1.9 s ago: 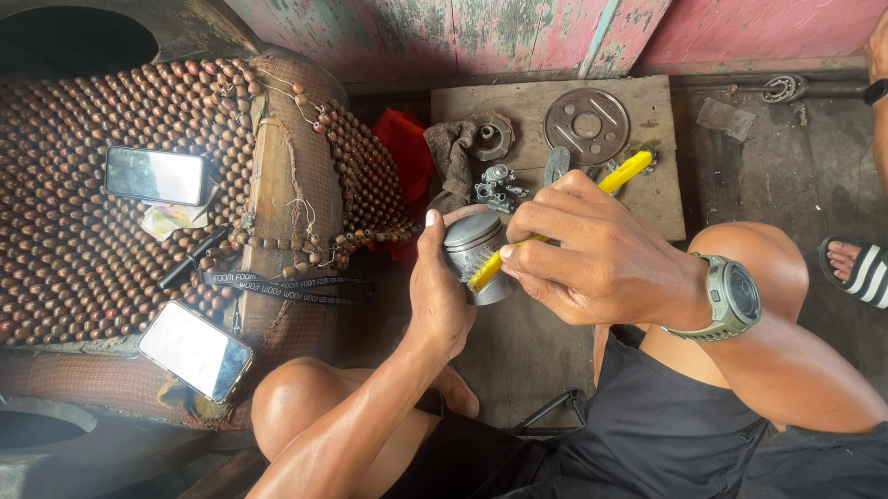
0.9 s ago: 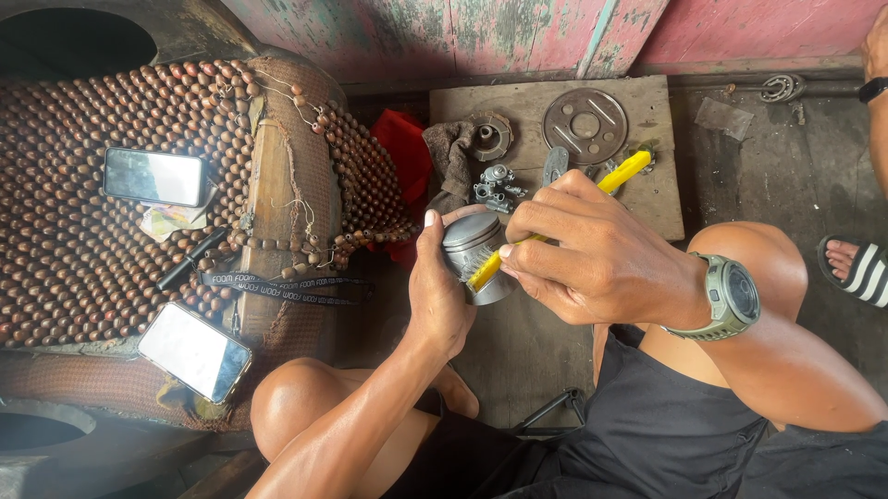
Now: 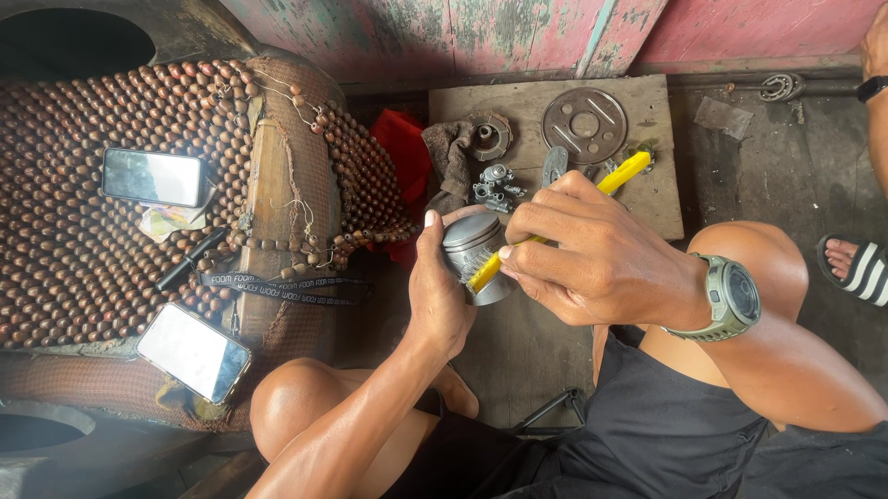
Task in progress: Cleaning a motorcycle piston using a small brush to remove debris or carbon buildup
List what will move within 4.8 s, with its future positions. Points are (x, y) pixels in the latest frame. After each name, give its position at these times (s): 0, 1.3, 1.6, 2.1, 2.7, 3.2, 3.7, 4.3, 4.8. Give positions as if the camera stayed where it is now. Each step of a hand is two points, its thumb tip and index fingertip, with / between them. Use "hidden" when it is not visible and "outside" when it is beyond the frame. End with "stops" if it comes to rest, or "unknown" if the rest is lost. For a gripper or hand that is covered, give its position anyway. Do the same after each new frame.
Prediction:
small yellow brush: (540, 236) (540, 236) (540, 236) (541, 237) (541, 237) (552, 223) (537, 245) (562, 207) (549, 234)
right hand: (508, 263)/(513, 269) (510, 264)/(515, 270) (510, 264)/(515, 270) (511, 264)/(516, 270) (511, 265)/(516, 270) (515, 250)/(529, 258) (505, 271)/(518, 278) (526, 233)/(541, 240) (517, 262)/(524, 266)

